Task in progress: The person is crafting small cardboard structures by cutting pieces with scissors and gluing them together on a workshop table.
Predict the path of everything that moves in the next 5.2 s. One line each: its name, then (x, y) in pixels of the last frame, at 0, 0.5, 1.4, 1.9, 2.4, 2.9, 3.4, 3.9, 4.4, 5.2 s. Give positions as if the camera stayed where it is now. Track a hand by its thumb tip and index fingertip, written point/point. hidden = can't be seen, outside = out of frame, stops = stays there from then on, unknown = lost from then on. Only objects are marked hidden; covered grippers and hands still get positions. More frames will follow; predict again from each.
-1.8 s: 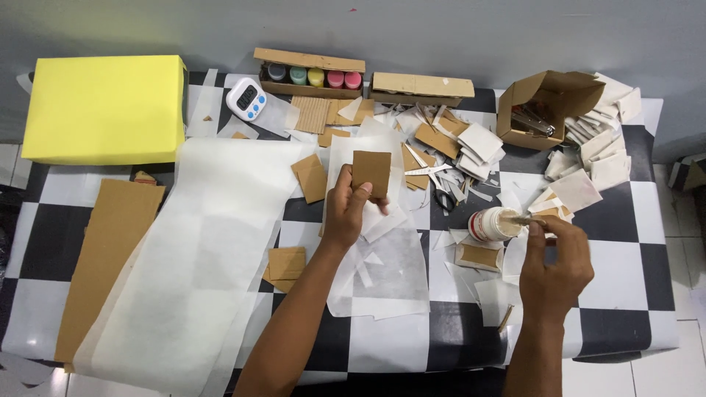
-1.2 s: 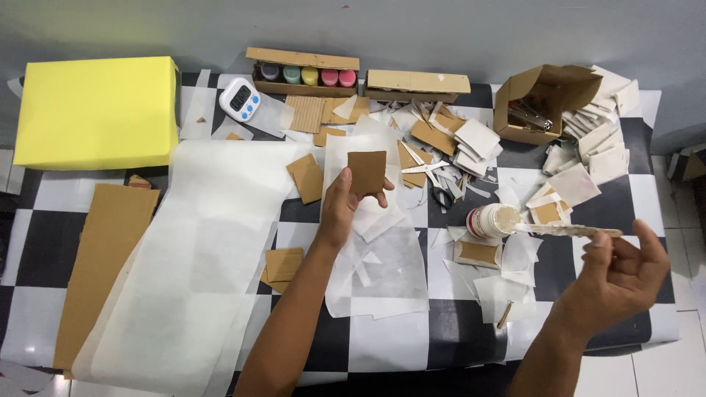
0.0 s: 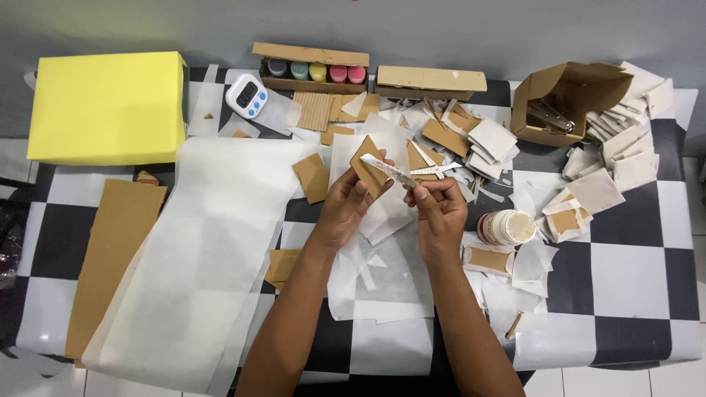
small brown cardboard rectangle: (370, 167) (373, 170) (378, 172) (377, 173) (379, 175) (379, 175) (376, 174) (380, 177) (380, 176) (371, 172)

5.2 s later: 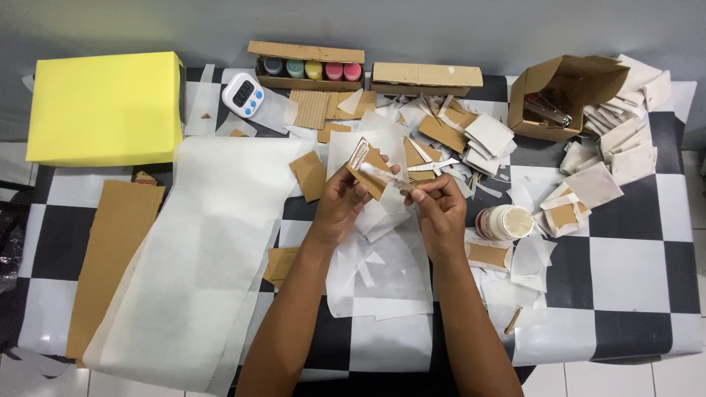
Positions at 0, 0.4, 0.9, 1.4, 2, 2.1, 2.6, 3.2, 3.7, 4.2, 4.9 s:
small brown cardboard rectangle: (368, 169) (367, 168) (368, 169) (370, 170) (368, 170) (368, 170) (360, 166) (347, 159) stops
left hand: (366, 184)/(374, 152) (364, 185)/(370, 153) (365, 186)/(375, 151) (361, 187)/(366, 157) (365, 190)/(375, 154) (359, 188)/(365, 157) (354, 183)/(364, 143) (342, 173)/(347, 138) (341, 173)/(345, 138) stops

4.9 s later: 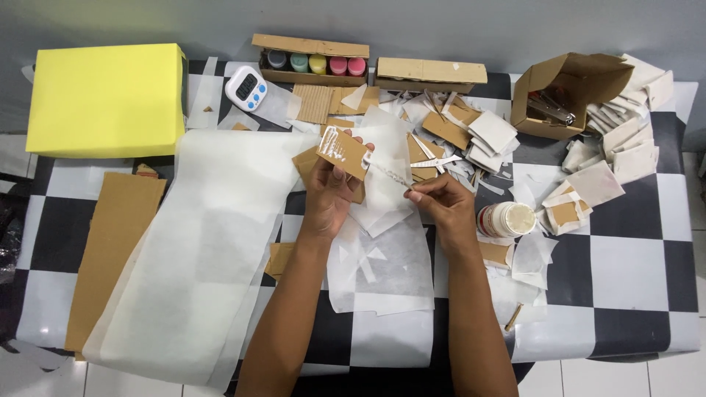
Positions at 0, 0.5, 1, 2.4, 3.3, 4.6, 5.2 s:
small brown cardboard rectangle: (344, 153) (344, 153) (349, 155) (351, 152) (352, 153) (358, 158) (358, 158)
left hand: (337, 167)/(343, 134) (340, 168)/(344, 134) (345, 167)/(347, 134) (347, 169)/(351, 136) (349, 170)/(352, 137) (353, 172)/(361, 141) (354, 172)/(357, 141)

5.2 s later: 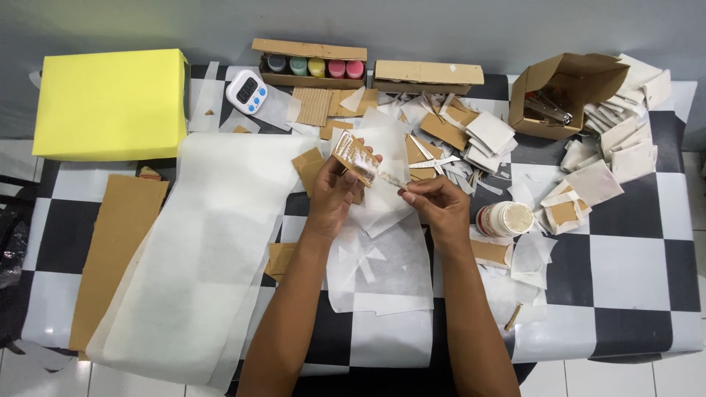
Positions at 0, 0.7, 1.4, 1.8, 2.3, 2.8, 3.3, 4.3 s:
small brown cardboard rectangle: (356, 158) (351, 154) (359, 159) (367, 163) (370, 166) (365, 163) (363, 161) (376, 168)
flat glue spreader stick: (386, 178) (383, 180) (392, 169) (395, 167) (390, 170) (384, 176) (384, 178) (399, 166)
left hand: (353, 171)/(356, 141) (347, 168)/(351, 139) (358, 171)/(355, 140) (367, 175)/(365, 144) (370, 177)/(369, 150) (363, 177)/(369, 147) (360, 175)/(367, 147) (375, 181)/(376, 155)
right hand: (400, 197)/(410, 189) (398, 199)/(406, 194) (410, 187)/(417, 184) (411, 187)/(419, 183) (406, 190)/(414, 186) (398, 197)/(407, 191) (402, 197)/(411, 192) (412, 184)/(421, 180)

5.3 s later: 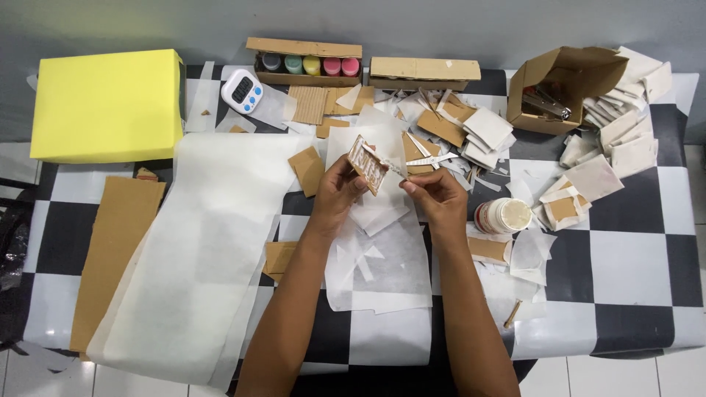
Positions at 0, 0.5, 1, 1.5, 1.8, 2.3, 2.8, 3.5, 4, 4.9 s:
small brown cardboard rectangle: (367, 164) (360, 159) (360, 159) (361, 159) (360, 159) (353, 155) (340, 152) (338, 148) (348, 150) (341, 145)
flat glue spreader stick: (389, 165) (387, 172) (380, 176) (377, 180) (385, 170) (379, 180) (383, 173) (373, 177) (534, 200) (523, 217)
left hand: (364, 177)/(365, 153) (355, 173)/(359, 146) (358, 173)/(361, 146) (355, 176)/(358, 151) (357, 173)/(361, 145) (348, 168)/(353, 141) (335, 163)/(340, 135) (331, 160)/(336, 132) (333, 158)/(354, 140) (324, 153)/(345, 135)
right hand: (405, 185)/(413, 181) (398, 189)/(408, 185) (393, 194)/(402, 187) (393, 196)/(402, 191) (399, 191)/(406, 186) (396, 196)/(403, 190) (398, 191)/(407, 186) (396, 193)/(403, 187) (571, 230)/(585, 225) (540, 227)/(538, 211)

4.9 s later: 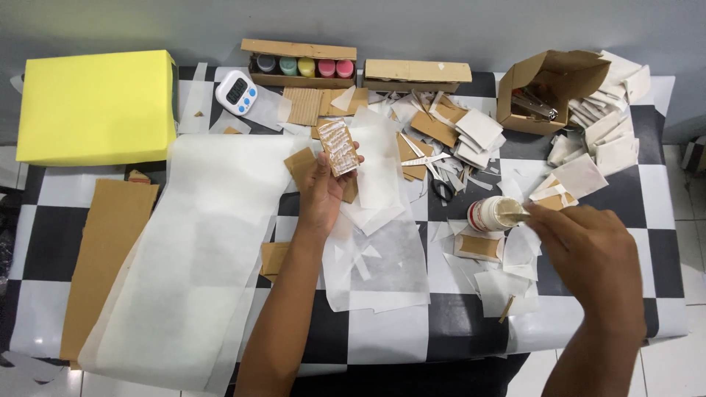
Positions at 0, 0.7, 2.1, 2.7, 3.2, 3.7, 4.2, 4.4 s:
small brown cardboard rectangle: (339, 148) (338, 147) (346, 153) (356, 155) (356, 156) (357, 157) (354, 169) (354, 176)
small translucent white paper square: (378, 183) (378, 179) (364, 158) (360, 156) (358, 156) (359, 158) (354, 169) (354, 175)
left hand: (321, 155)/(342, 138) (307, 148)/(344, 138) (329, 154)/(351, 136) (337, 160)/(357, 142) (343, 162)/(353, 141) (342, 161)/(360, 153) (337, 160)/(349, 160) (336, 164)/(344, 168)
right hand: (533, 225)/(531, 210) (373, 196)/(397, 161) (372, 178)/(385, 163) (371, 176)/(382, 162) (370, 176)/(380, 163) (369, 176)/(388, 158) (360, 185)/(373, 169) (359, 189)/(366, 176)

